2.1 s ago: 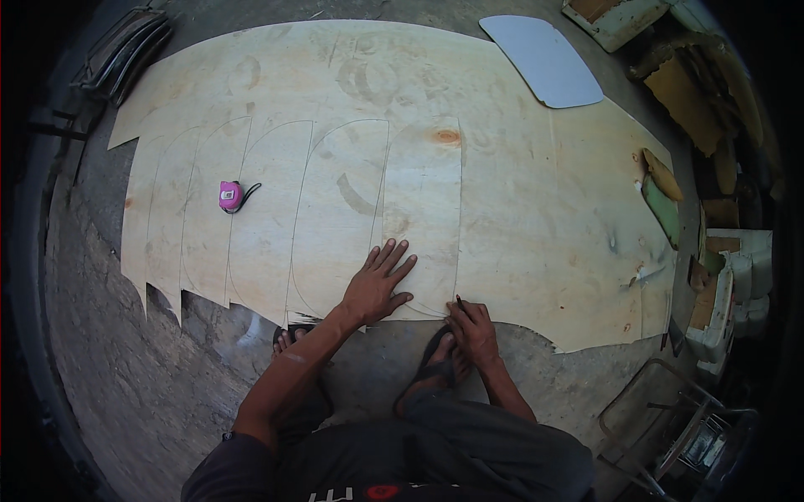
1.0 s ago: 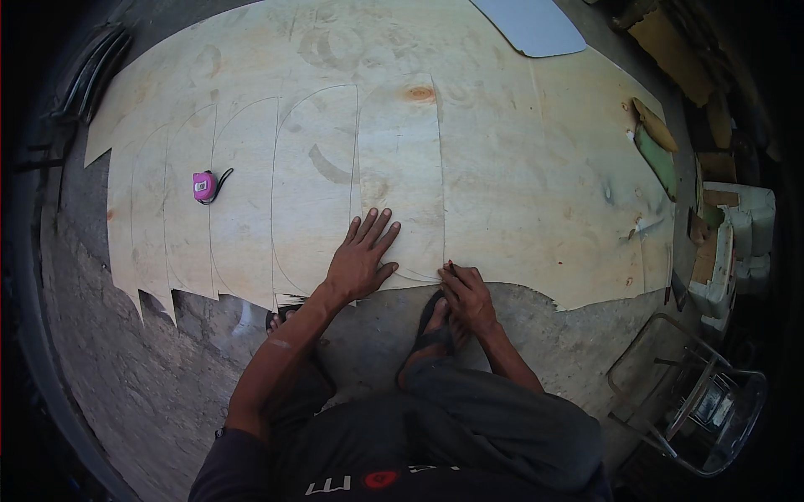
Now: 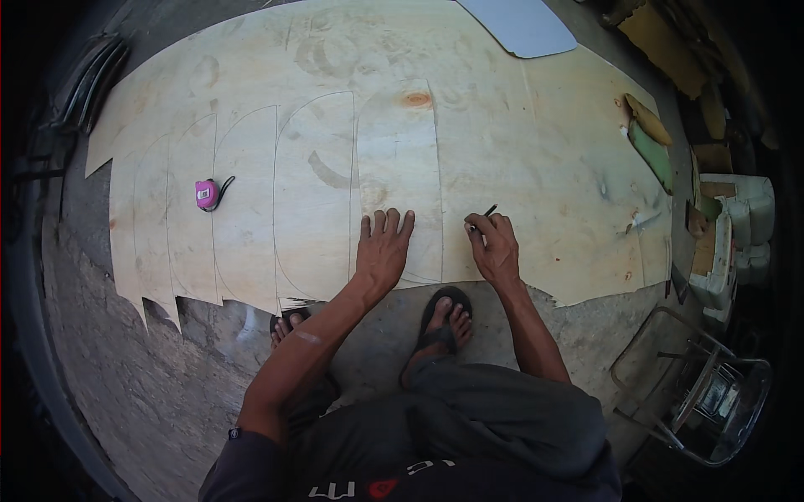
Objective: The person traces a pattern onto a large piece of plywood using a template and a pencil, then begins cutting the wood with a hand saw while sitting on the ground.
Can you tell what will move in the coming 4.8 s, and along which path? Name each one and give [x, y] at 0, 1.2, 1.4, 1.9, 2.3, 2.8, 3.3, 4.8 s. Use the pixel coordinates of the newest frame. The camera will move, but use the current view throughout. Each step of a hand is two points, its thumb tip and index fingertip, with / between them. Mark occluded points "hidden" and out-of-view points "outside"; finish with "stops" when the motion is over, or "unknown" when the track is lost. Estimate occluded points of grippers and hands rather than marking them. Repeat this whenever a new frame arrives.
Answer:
dark pencil: [485, 215] [458, 229] [454, 223] [446, 224] [444, 227] [441, 228] [444, 231] [368, 278]
left hand: [394, 253]/[409, 211] [378, 287]/[370, 243] [379, 299]/[373, 253] unknown
right hand: [472, 231]/[471, 221] [444, 224]/[457, 231] [440, 223]/[452, 224] [436, 225]/[445, 206] [432, 231]/[445, 204] [431, 234]/[443, 205] [434, 235]/[445, 207] [361, 287]/[367, 281]

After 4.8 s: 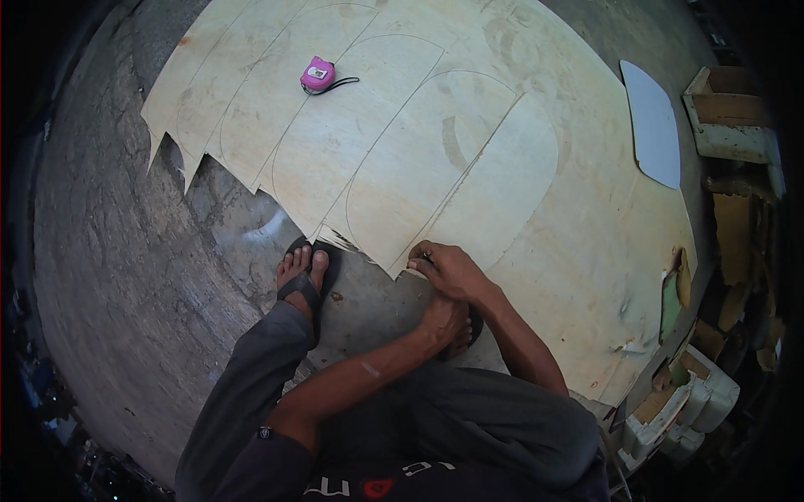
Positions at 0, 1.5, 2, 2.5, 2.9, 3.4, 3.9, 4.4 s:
dark pencil: [418, 257] [488, 146] [452, 206] [518, 111] [523, 95] [545, 100] [533, 226] [406, 281]
left hand: [452, 322]/[447, 315] [463, 313]/[475, 273] [454, 294]/[470, 266] [468, 249]/[499, 220] [466, 245]/[498, 216] [464, 244]/[498, 214] [452, 262]/[498, 212] [449, 266]/[500, 208]
right hand: [409, 263]/[413, 259] [485, 150]/[489, 149] [450, 210]/[453, 202] [515, 112]/[516, 115] [519, 96]/[522, 102] [540, 101]/[541, 110] [530, 220]/[529, 221] [405, 289]/[412, 285]

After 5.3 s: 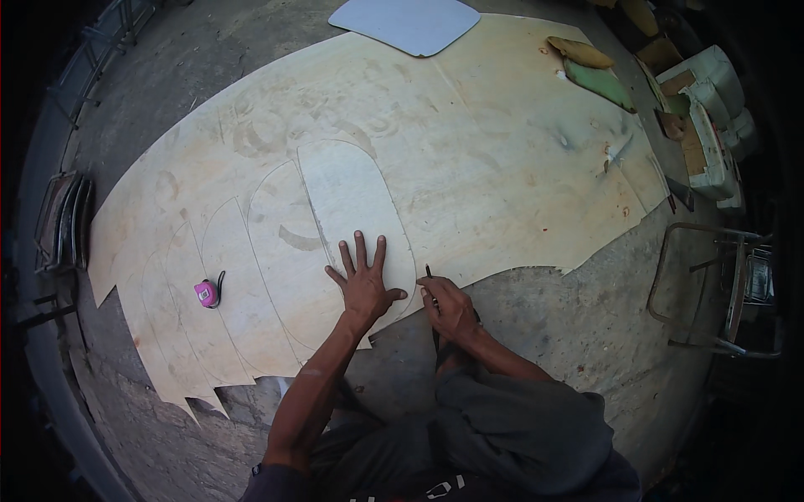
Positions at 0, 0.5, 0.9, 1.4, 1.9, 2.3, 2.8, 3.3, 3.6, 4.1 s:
rounded plywood template: [359, 223] [433, 190] [429, 191] [426, 193] [428, 189] [428, 193] [429, 193] [428, 193] [428, 186] [428, 185]
dark pencil: [428, 275] [486, 244] [478, 251] [477, 255] [482, 252] [481, 254] [480, 253] [425, 159] [379, 145] [365, 132]
left hand: [405, 297]/[380, 237] [473, 257]/[452, 209] [449, 255]/[435, 212] [429, 263]/[414, 209] unknown
right hand: [425, 294]/[421, 282] [476, 264]/[480, 243] [468, 271]/[471, 245] [466, 272]/[468, 248] [471, 268]/[474, 244] [472, 270]/[474, 246] [471, 267]/[473, 242] [417, 160]/[418, 159] [371, 150]/[380, 150] [364, 137]/[371, 135]

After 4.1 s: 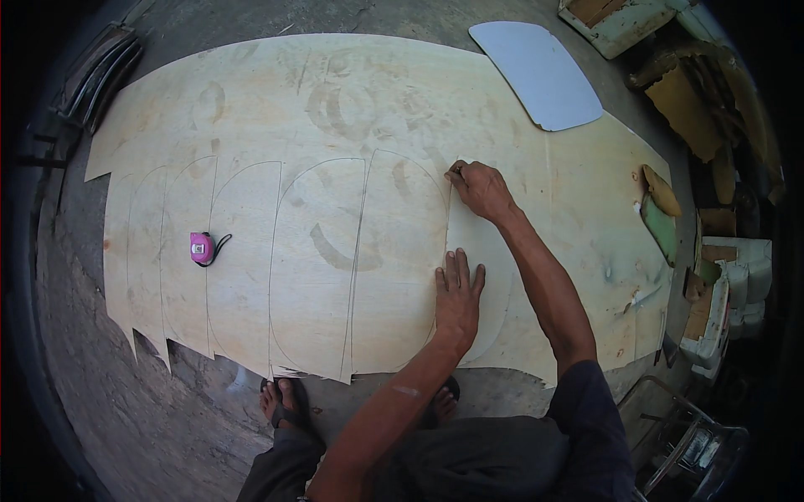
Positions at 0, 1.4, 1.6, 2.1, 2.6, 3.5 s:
rounded plywood template: [481, 255] [458, 250] [463, 254] [459, 251] [461, 251] [530, 263]
dark pencil: [454, 171] [489, 313] [456, 348] [393, 343] hidden hidden
left hand: [467, 297]/[479, 264] [445, 302]/[469, 258] [442, 312]/[473, 257] [441, 314]/[471, 256] [443, 318]/[473, 257] [207, 199]/[198, 201]
right hand: [451, 176]/[456, 176] [502, 319]/[503, 318] [466, 356]/[470, 352] [411, 355]/[417, 344] [422, 370]/[426, 358] [550, 323]/[554, 320]

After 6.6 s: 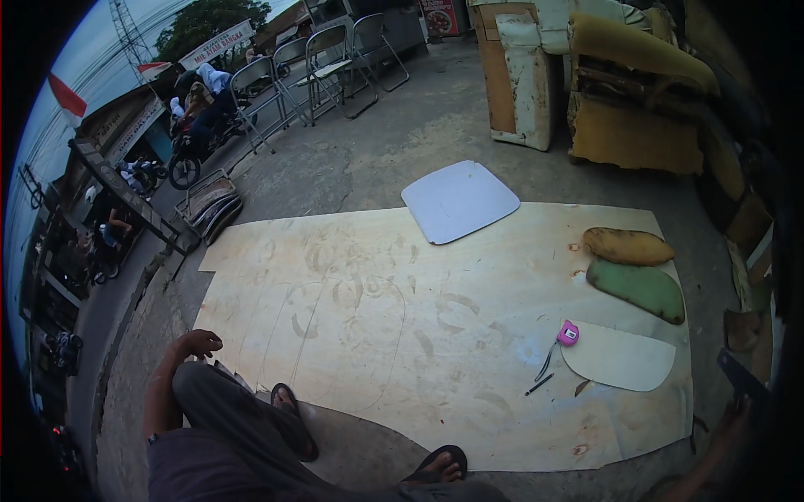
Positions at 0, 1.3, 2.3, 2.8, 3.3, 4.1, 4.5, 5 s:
hand saw with blue handle: [741, 376] [311, 298] [241, 230] [236, 255] stops
large plywood sheet: [433, 329] [342, 316] [313, 312] [299, 321] stops
left hand: [222, 343]/[220, 341] [244, 371]/[248, 377] [224, 356]/[237, 364] [215, 365]/[224, 388] [210, 359]/[217, 383] [214, 361]/[222, 383] stops
right hand: [737, 398]/[737, 390] [356, 331]/[350, 318] [252, 234]/[255, 231] [248, 256]/[253, 259] stops

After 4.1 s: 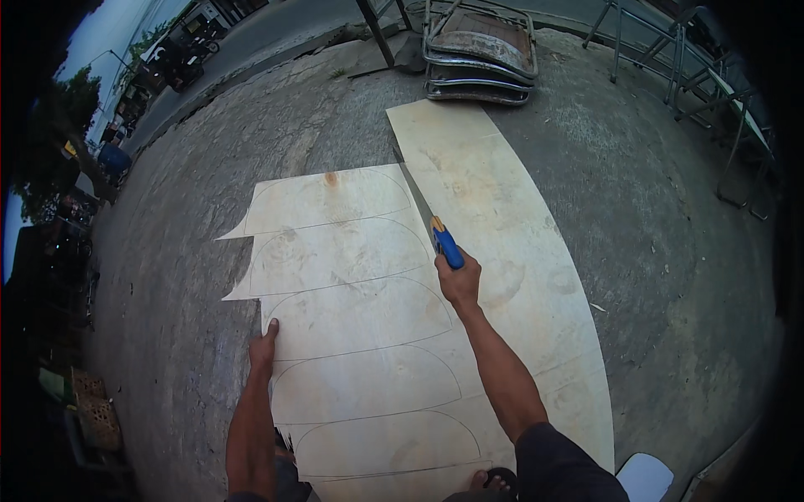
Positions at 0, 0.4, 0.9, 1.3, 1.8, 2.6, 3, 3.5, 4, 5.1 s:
hand saw with blue handle: [430, 217] [436, 214] [434, 231] [435, 255] [454, 309] [464, 335] [474, 358] [470, 323] [468, 338] [491, 417]
left hand: [274, 322]/[269, 337] [282, 319]/[277, 335] [272, 323]/[274, 337] [268, 327]/[270, 342] [256, 328]/[253, 343] [256, 325]/[252, 341] [259, 324]/[256, 339] [268, 319]/[269, 336] [265, 320]/[264, 334] [256, 322]/[260, 331]
right hand: [441, 256]/[444, 260] [449, 248]/[450, 255] [445, 269]/[445, 274] [449, 297]/[448, 301] [460, 356]/[457, 355] [477, 384]/[472, 375] [485, 406]/[484, 403] [481, 369]/[482, 369] [472, 391]/[473, 387] [502, 468]/[502, 462]

